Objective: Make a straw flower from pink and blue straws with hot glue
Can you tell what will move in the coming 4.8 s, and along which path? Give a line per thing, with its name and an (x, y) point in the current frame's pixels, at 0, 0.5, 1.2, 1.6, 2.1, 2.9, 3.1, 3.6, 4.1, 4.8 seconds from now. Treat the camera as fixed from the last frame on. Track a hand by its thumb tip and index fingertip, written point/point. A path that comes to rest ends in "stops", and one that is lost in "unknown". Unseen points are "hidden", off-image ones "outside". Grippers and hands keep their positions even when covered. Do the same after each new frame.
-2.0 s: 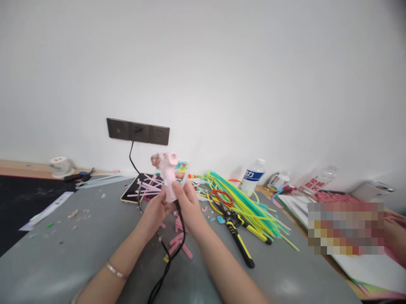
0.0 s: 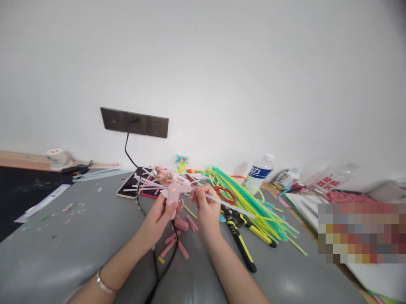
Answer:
pink hot glue gun: (173, 190) (174, 190) (207, 192) (208, 191) (205, 193) (196, 196) (196, 197) (197, 198) (198, 197) (200, 196)
long translucent glue stick: (223, 203) (232, 204) (247, 198) (246, 200) (248, 201) (241, 197) (240, 197) (243, 199) (245, 199) (247, 200)
glued pink straw cluster: (181, 224) (181, 224) (181, 224) (181, 218) (175, 200) (168, 193) (168, 193) (168, 192) (166, 191) (163, 189)
left hand: (176, 203)/(179, 194) (176, 203)/(179, 195) (179, 218)/(183, 212) (178, 218)/(180, 217) (175, 203)/(176, 196) (169, 196)/(171, 191) (169, 196)/(171, 192) (168, 195)/(170, 192) (166, 193)/(167, 191) (163, 191)/(165, 187)
right hand: (196, 187)/(195, 197) (198, 186)/(198, 198) (204, 191)/(195, 202) (204, 189)/(192, 195) (195, 194)/(190, 195) (186, 203)/(197, 224) (186, 204)/(194, 220) (185, 204)/(189, 217) (188, 202)/(192, 218) (189, 201)/(195, 215)

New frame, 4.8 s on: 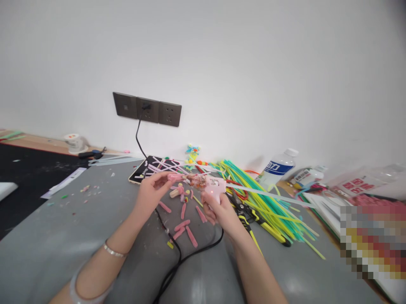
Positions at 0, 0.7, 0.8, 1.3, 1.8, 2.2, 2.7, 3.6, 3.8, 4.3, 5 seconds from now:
pink hot glue gun: (213, 187) (220, 183) (221, 183) (216, 175) (78, 174) (66, 206) (73, 210) stops
long translucent glue stick: (268, 195) (277, 201) (277, 201) (268, 196) (6, 174) (24, 237) (38, 233) stops
glued pink straw cluster: (174, 177) (175, 177) (176, 177) (182, 187) (190, 198) (189, 195) (184, 189) (187, 189) (188, 191) (189, 193) (190, 194)
short pink straw piece: (201, 215) (201, 215) (201, 215) (201, 215) (201, 215) (201, 215) (201, 215) (203, 200) (205, 195) (208, 190) (211, 190)
left hand: (174, 180)/(175, 176) (174, 179)/(174, 175) (173, 179)/(175, 177) (182, 187)/(183, 186) (189, 198)/(191, 200) (188, 195)/(189, 193) (185, 190)/(185, 186) (186, 190)/(186, 186) (186, 191)/(187, 188) (188, 193)/(189, 190) (189, 194)/(189, 194)
right hand: (201, 192)/(206, 206) (210, 185)/(203, 189) (211, 186)/(202, 190) (220, 180)/(210, 190) (68, 200)/(97, 165) (67, 220)/(81, 190) (123, 274)/(133, 274) (201, 198)/(200, 194) (204, 192)/(201, 188) (208, 186)/(208, 183) (208, 185)/(211, 184)

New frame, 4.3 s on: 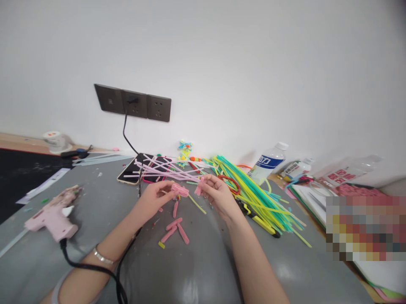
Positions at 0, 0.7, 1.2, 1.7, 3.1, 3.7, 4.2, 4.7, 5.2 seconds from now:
glued pink straw cluster: (180, 191) (181, 192) (184, 199) (185, 202) (186, 203) (186, 203) (185, 200) (181, 192) (182, 192)
short pink straw piece: (199, 187) (202, 188) (197, 193) (196, 198) (189, 200) (188, 201) (186, 198) (181, 189) (182, 189)
left hand: (178, 191)/(181, 188) (180, 192)/(181, 192) (182, 196)/(184, 199) (184, 201)/(185, 204) (185, 201)/(186, 203) (185, 200)/(185, 203) (181, 199)/(184, 196) (176, 192)/(180, 188) (177, 192)/(182, 187)
right hand: (198, 183)/(200, 180) (198, 183)/(202, 181) (192, 190)/(195, 188) (190, 191)/(193, 193) (184, 197)/(192, 199) (183, 199)/(195, 196) (189, 198)/(193, 192) (185, 200)/(185, 188) (183, 196)/(186, 190)

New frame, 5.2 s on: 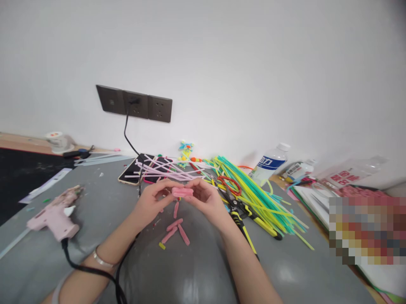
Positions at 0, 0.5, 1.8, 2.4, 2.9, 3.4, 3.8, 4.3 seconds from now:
left hand: (178, 193)/(183, 188) (178, 193)/(185, 192) (176, 192)/(178, 190) stops
right hand: (184, 197)/(187, 190) (184, 197)/(186, 181) (185, 193)/(186, 187) (183, 193)/(185, 191) stops

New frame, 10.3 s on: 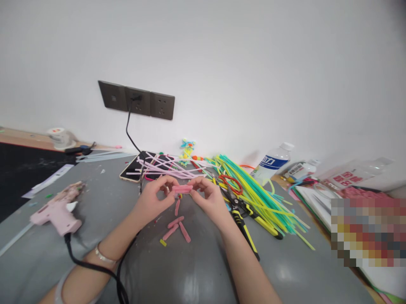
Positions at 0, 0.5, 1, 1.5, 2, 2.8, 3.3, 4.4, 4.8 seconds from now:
left hand: (174, 192)/(178, 190) (175, 192)/(178, 190) (178, 192)/(181, 186) (175, 192)/(181, 190) (178, 193)/(182, 191) (182, 194)/(184, 190) (181, 192)/(182, 188) (177, 192)/(183, 190) (177, 192)/(183, 190)
right hand: (190, 190)/(189, 188) (190, 190)/(189, 188) (190, 191)/(188, 188) (183, 196)/(184, 182) (185, 194)/(184, 188) (186, 191)/(186, 186) stops

